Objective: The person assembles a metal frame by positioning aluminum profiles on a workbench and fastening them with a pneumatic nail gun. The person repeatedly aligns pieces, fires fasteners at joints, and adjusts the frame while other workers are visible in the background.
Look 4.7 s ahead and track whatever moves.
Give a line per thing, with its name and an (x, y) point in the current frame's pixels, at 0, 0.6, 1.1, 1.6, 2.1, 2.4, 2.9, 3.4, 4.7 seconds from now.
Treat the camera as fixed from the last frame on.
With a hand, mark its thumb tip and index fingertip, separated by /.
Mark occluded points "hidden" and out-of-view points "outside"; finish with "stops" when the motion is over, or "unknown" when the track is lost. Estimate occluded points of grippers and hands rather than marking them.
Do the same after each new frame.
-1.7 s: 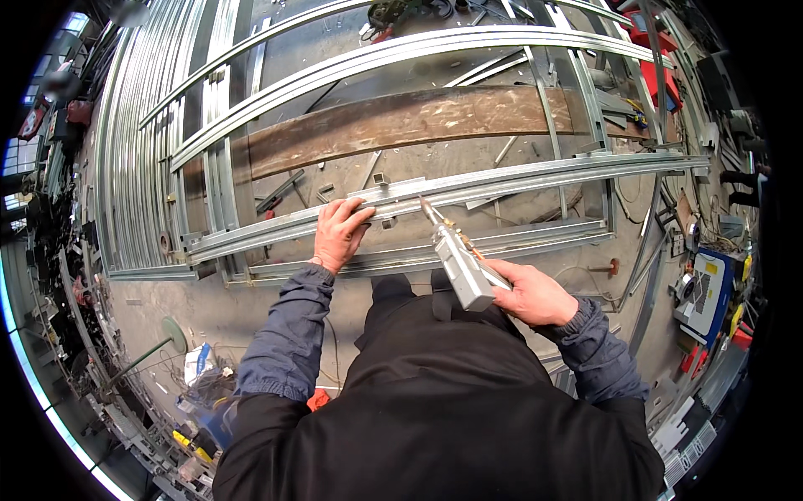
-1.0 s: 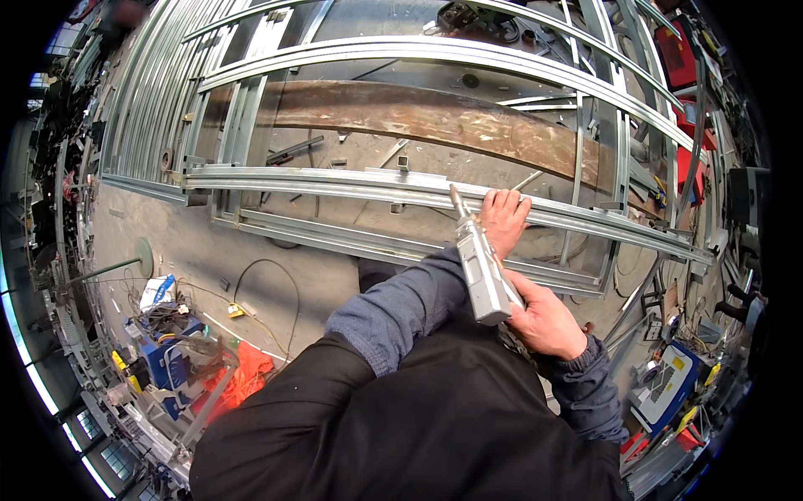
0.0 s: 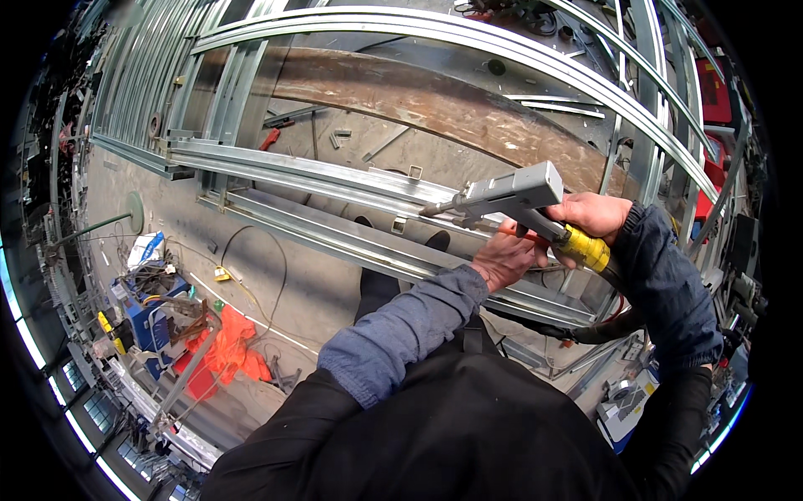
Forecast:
silver handheld welding gun with yellow-taped grip: (514, 200) (512, 184) (513, 185) (559, 212) (603, 434) (585, 439) (643, 371) (643, 348) (624, 334)
left hand: (530, 256)/(545, 241) (529, 259)/(535, 247) (528, 260)/(537, 244) (531, 255)/(539, 241) (527, 251)/(541, 229) (526, 249)/(540, 228) (584, 270)/(597, 249) (598, 271)/(609, 255) (595, 273)/(614, 267)
right hand: (543, 205)/(531, 236) (538, 186)/(527, 224) (536, 190)/(521, 224) (588, 236)/(562, 255) (593, 457)/(595, 440) (578, 456)/(590, 441) (634, 391)/(629, 383) (639, 370)/(639, 349) (625, 359)/(624, 336)

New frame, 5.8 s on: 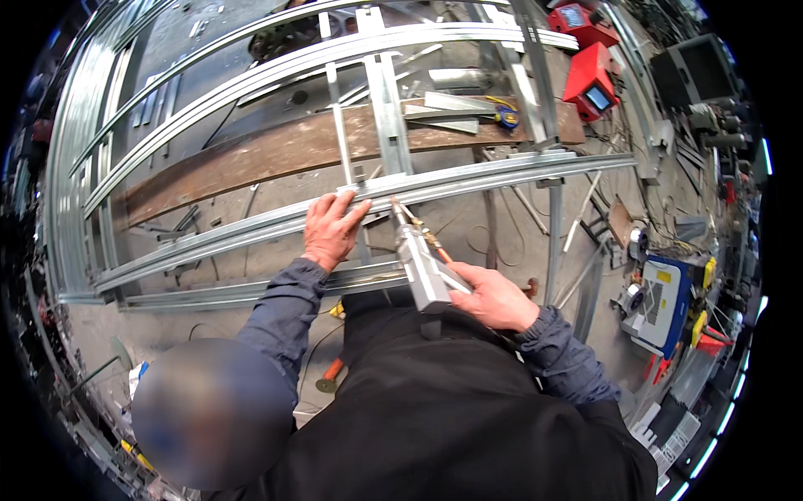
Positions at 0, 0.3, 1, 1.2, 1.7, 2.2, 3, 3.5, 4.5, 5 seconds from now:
silver handheld welding gun with yellow-taped grip: (423, 267) (416, 267) (421, 266) (422, 267) (423, 266) (423, 265) (488, 171) (452, 142) (448, 142) (458, 145)
left hand: (359, 219)/(368, 204) (357, 218)/(366, 202) (360, 218)/(368, 203) (360, 217)/(369, 202) (357, 221)/(358, 194) (358, 222)/(357, 196) (368, 226)/(360, 194) (366, 233)/(357, 201) stops
right hand: (448, 296)/(443, 272) (444, 295)/(441, 269) (449, 295)/(444, 271) (448, 295)/(444, 271) (449, 294)/(444, 271) (449, 293)/(444, 270) (515, 171)/(506, 193) (472, 128)/(488, 154) (470, 133)/(486, 156) (480, 136)/(493, 158)

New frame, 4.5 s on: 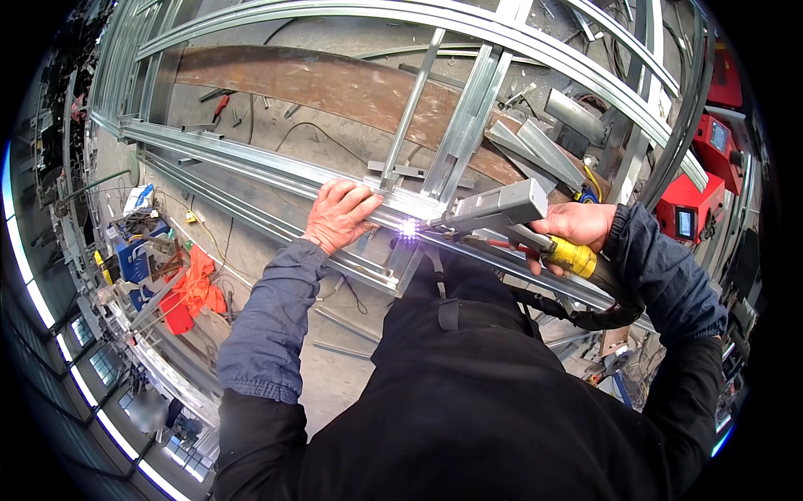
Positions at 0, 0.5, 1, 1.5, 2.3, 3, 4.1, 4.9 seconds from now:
silver handheld welding gun with yellow-taped grip: (501, 210) (505, 226) (513, 223) (591, 352) (619, 405) (634, 388) (631, 374) (631, 371)
left hand: (372, 228)/(380, 197) (371, 226)/(379, 196) (374, 217)/(381, 188) (363, 207)/(374, 184) (615, 323)/(641, 299) (618, 303)/(623, 288) stops
right hand: (527, 221)/(524, 251) (530, 238)/(526, 262) (539, 239)/(525, 259) (588, 385)/(567, 348) (609, 419)/(609, 396) (626, 401)/(626, 379) (622, 384)/(625, 363) (622, 381)/(624, 361)

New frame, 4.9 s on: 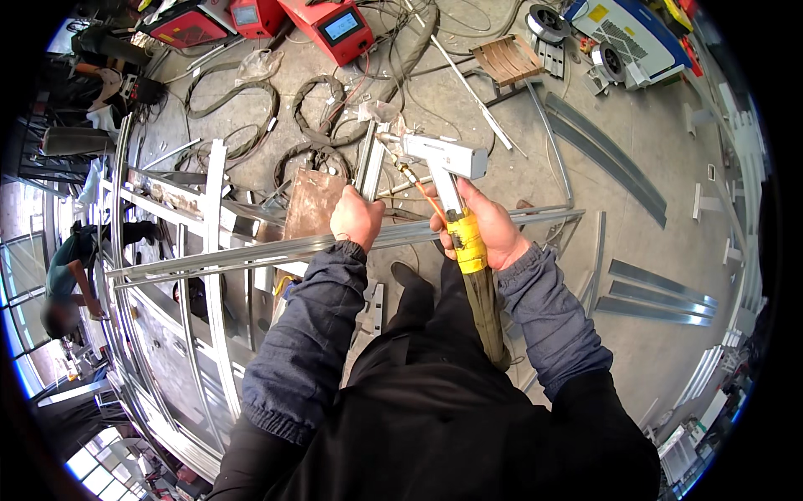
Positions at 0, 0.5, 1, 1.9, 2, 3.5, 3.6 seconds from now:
silver handheld welding gun with yellow-taped grip: (443, 163) (442, 163) (441, 162) (440, 166) (440, 166) (636, 46) (651, 28)
right hand: (462, 178)/(427, 193) (461, 180)/(426, 195) (459, 180)/(428, 198) (458, 183)/(428, 198) (458, 183)/(428, 198) (677, 136)/(589, 59) (687, 129)/(594, 41)

